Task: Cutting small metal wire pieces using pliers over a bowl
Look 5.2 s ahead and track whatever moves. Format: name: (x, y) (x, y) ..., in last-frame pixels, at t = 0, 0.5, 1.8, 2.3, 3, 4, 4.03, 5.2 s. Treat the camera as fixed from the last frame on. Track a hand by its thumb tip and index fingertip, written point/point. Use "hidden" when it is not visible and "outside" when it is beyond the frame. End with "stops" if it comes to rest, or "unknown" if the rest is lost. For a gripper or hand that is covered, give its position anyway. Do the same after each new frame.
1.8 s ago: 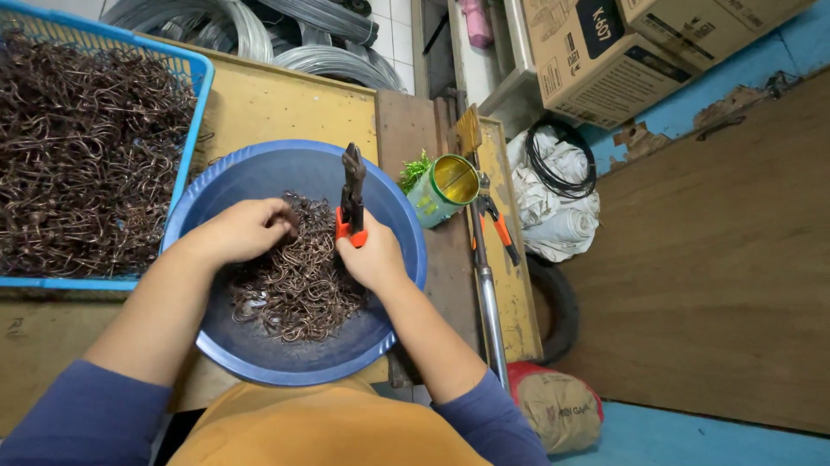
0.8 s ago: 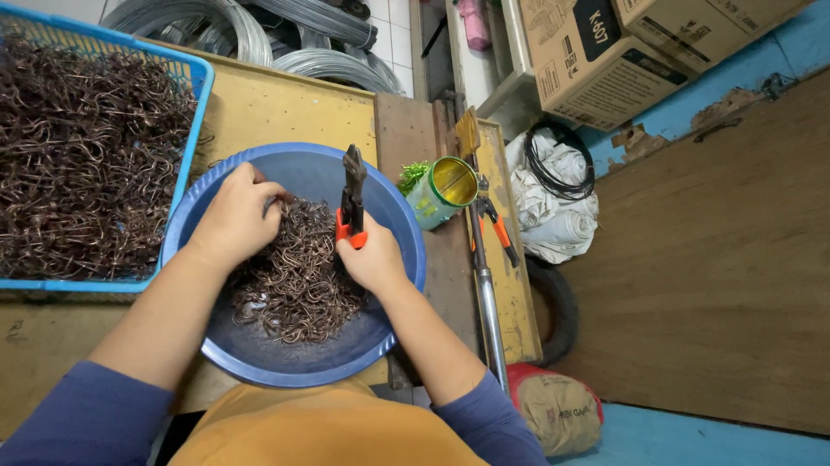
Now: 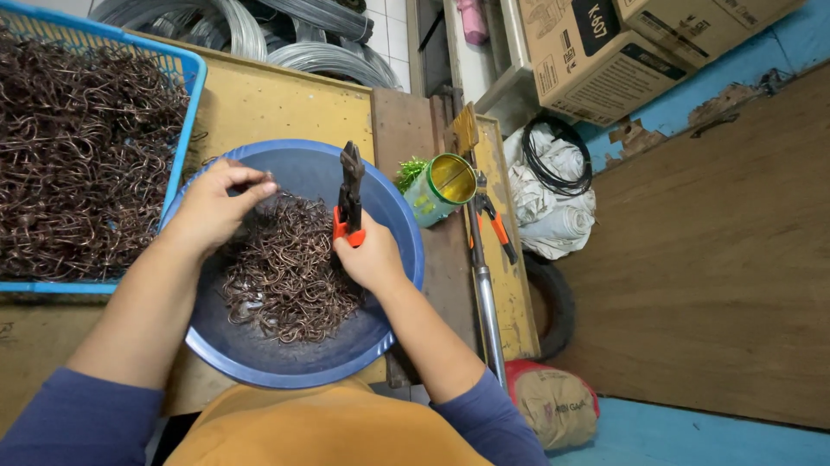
orange-handled cutting pliers: (350, 205) (349, 198) (324, 213) (318, 225) (326, 220) (321, 220) (321, 221) (319, 228)
small bent copper-colored wire piece: (276, 189) (294, 192) (283, 191) (285, 196) stops
left hand: (274, 184)/(267, 177) (302, 212)/(298, 205) (284, 201)/(279, 200) (286, 204)/(286, 205) (287, 208)/(288, 213) (284, 204)/(283, 207) stops
right hand: (340, 239)/(344, 236) (345, 238)/(346, 233) (345, 254)/(350, 191) (328, 256)/(324, 209) (337, 256)/(342, 215) (327, 257)/(329, 221) (319, 257)/(329, 220) (329, 260)/(332, 241)

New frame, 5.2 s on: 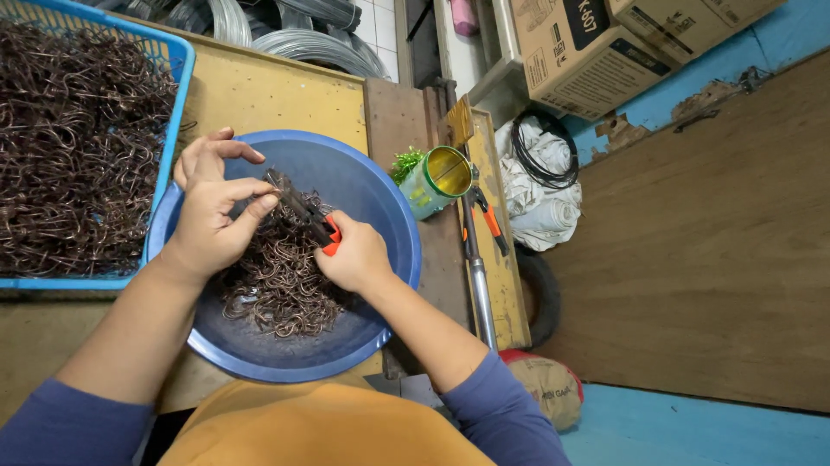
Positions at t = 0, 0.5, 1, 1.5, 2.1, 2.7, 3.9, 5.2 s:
orange-handled cutting pliers: (311, 220) (310, 219) (363, 206) (350, 203) (330, 211) (356, 189) (347, 196) (346, 197)
left hand: (278, 197)/(273, 199) (275, 195)/(271, 197) (307, 227)/(304, 197) (168, 133)/(158, 94) (146, 160)/(130, 141) (121, 141)/(103, 121) (154, 158)/(111, 141) (95, 108)/(82, 106)
right hand: (322, 253)/(325, 233) (319, 251)/(324, 238) (346, 235)/(342, 207) (341, 235)/(338, 234) (311, 247)/(347, 182) (323, 246)/(366, 252) (334, 220)/(362, 251) (332, 221)/(361, 251)

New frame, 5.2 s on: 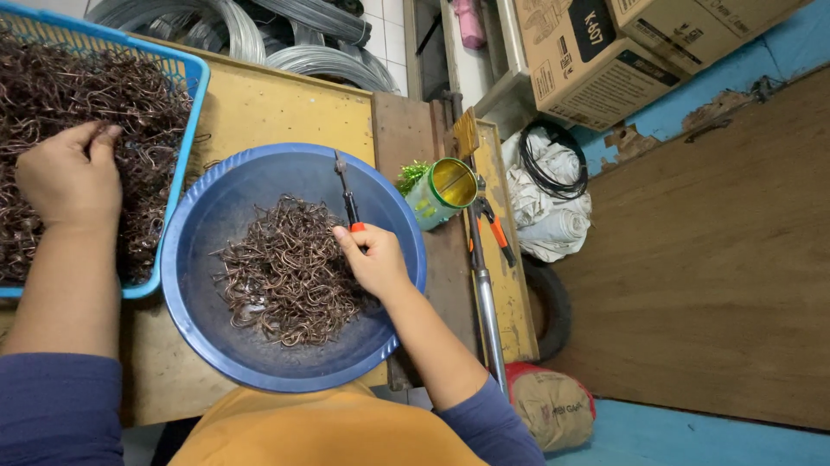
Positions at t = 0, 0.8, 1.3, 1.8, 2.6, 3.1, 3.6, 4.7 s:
orange-handled cutting pliers: (350, 207) (348, 206) (346, 210) (327, 232) (322, 213) (318, 217) (317, 220) (321, 229)
small bent copper-colored wire piece: hidden (260, 182) (288, 216) (282, 213) (265, 193) (270, 200) (272, 201) (283, 209)
left hand: (113, 122)/(102, 121) (248, 193)/(262, 187) (290, 222)/(286, 212) (283, 224)/(285, 217) (267, 205)/(262, 206) (266, 206)/(266, 208) (271, 205)/(270, 208) (286, 217)/(278, 217)
right hand: (336, 230)/(364, 260) (334, 228)/(365, 256) (330, 234)/(330, 248) (328, 266)/(347, 262) (328, 255)/(344, 244) (329, 258)/(343, 250) (328, 266)/(344, 250) (320, 259)/(329, 226)

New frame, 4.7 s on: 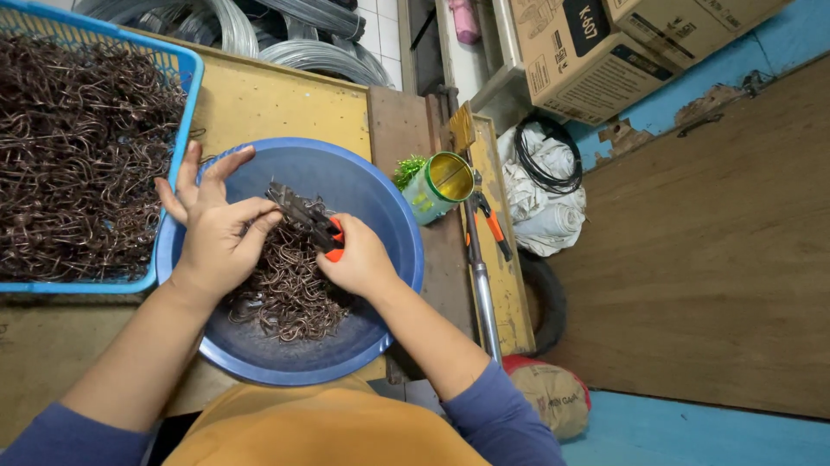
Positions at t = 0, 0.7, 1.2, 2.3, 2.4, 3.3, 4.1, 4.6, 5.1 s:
orange-handled cutting pliers: (318, 225) (314, 230) (315, 226) (317, 223) (316, 225) (322, 223) (316, 225) (314, 226) (362, 213)
small bent copper-colored wire piece: (280, 206) (280, 209) (280, 214) (282, 207) (282, 208) (282, 211) (278, 205) (275, 202) (269, 192)
right hand: (318, 255)/(326, 223) (312, 264)/(322, 231) (326, 266)/(330, 220) (337, 257)/(337, 218) (337, 257)/(337, 219) (334, 258)/(342, 211) (326, 256)/(334, 236) (322, 260)/(333, 247) (343, 236)/(346, 228)

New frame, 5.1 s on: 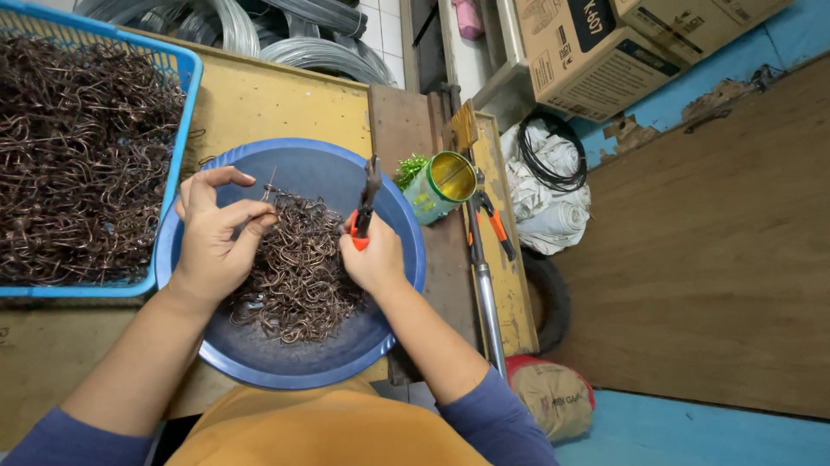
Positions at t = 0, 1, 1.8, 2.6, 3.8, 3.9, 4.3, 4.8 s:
orange-handled cutting pliers: (364, 214) (345, 212) (343, 212) (339, 215) (333, 221) (337, 219) (339, 217) (348, 214)
small bent copper-colored wire piece: hidden hidden hidden hidden (137, 159) (129, 149) (148, 158) (254, 183)
left hand: (276, 216)/(271, 216) (153, 186)/(128, 164) (118, 169)/(122, 165) (138, 156)/(125, 142) (131, 165)/(136, 156) (127, 161)/(124, 144) (142, 164)/(130, 129) (253, 198)/(247, 170)
right hand: (345, 237)/(348, 229) (335, 243)/(332, 222) (334, 245)/(334, 215) (333, 246)/(334, 211) (328, 249)/(328, 207) (329, 250)/(328, 208) (330, 249)/(330, 211) (326, 251)/(331, 237)

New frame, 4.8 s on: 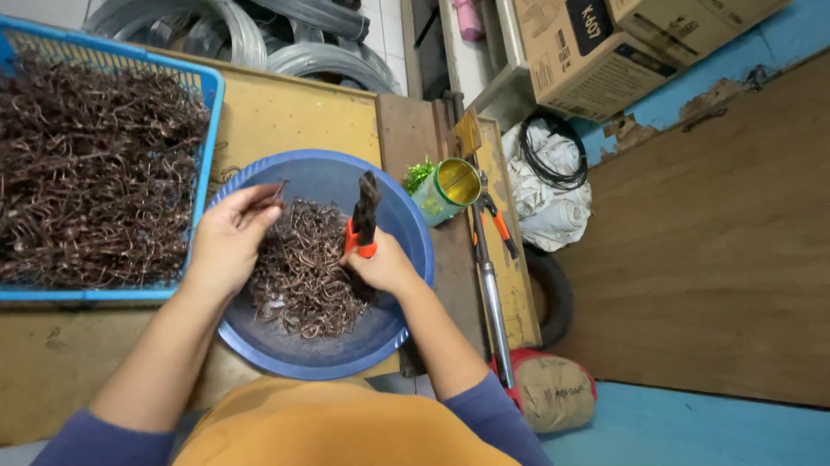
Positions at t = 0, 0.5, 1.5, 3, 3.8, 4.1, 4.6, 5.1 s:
orange-handled cutting pliers: (363, 221) (380, 212) (354, 241) (359, 223) stops
small bent copper-colored wire piece: (279, 195) (303, 217) (295, 229) (312, 209) (301, 209) (308, 221) (307, 216) (300, 212)
left hand: (279, 210)/(272, 183) (302, 227)/(297, 225) (287, 220)/(301, 229) (303, 219)/(308, 211) (298, 218)/(296, 207) (306, 225)/(310, 195) (304, 224)/(308, 210) (297, 218)/(299, 211)
right hand: (344, 256)/(347, 243) (359, 244)/(363, 226) (368, 254)/(368, 211) (363, 246)/(369, 215) (361, 247)/(369, 219) (360, 249)/(356, 226) (363, 265)/(356, 232) (366, 260)/(366, 251)

